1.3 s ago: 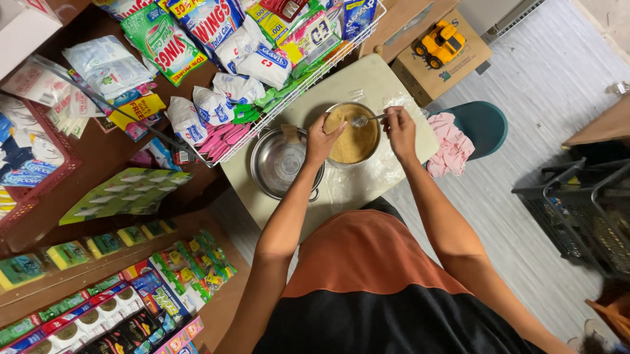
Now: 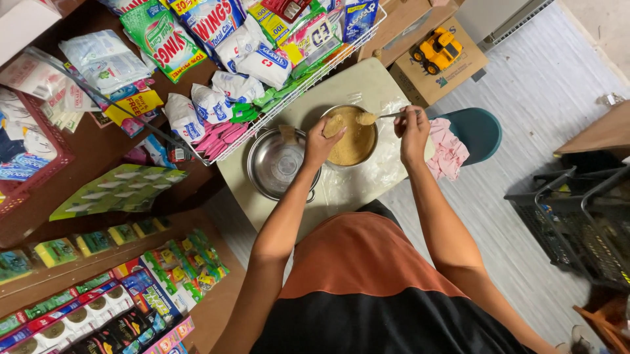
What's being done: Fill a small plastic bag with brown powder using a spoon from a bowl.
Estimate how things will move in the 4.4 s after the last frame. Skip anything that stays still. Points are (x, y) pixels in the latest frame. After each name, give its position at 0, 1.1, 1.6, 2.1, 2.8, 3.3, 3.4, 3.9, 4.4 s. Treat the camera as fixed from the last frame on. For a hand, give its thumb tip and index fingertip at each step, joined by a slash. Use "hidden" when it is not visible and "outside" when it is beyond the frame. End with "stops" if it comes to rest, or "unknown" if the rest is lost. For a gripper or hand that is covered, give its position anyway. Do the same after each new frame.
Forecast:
metal spoon: (385, 116) (359, 117) (347, 127) (384, 106) (375, 134) (379, 107) (377, 105) (353, 116) (356, 111)
right hand: (412, 106)/(404, 111) (369, 106)/(367, 109) (350, 131)/(348, 126) (409, 96)/(402, 101) (382, 128)/(376, 131) (409, 94)/(401, 99) (407, 90)/(398, 95) (361, 107)/(360, 108) (376, 100)/(372, 103)

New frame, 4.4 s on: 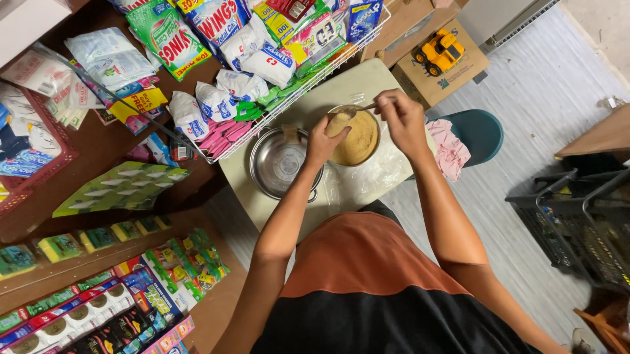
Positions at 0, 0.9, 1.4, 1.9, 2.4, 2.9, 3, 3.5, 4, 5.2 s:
metal spoon: (361, 109) (374, 124) (375, 140) (382, 121) (368, 110) (372, 107) (386, 101) (366, 143) hidden (377, 148)
small clear plastic bag of brown powder: (337, 126) (339, 125) (340, 125) (339, 126) (341, 125) (338, 125) (338, 124) (340, 122) (340, 123) (362, 129)
left hand: (350, 128)/(342, 116) (351, 128)/(340, 116) (351, 130)/(340, 117) (350, 131)/(339, 118) (354, 130)/(344, 117) (351, 128)/(344, 117) (351, 127)/(343, 117) (353, 125)/(346, 111) (352, 124)/(345, 114) (359, 87)/(364, 77)
right hand: (382, 99)/(378, 101) (382, 125)/(379, 122) (377, 133)/(373, 136) (405, 112)/(396, 116) (382, 97)/(378, 102) (391, 101)/(387, 102) (411, 93)/(404, 95) (371, 145)/(373, 139) (350, 127)/(350, 115) (366, 117)/(359, 117)

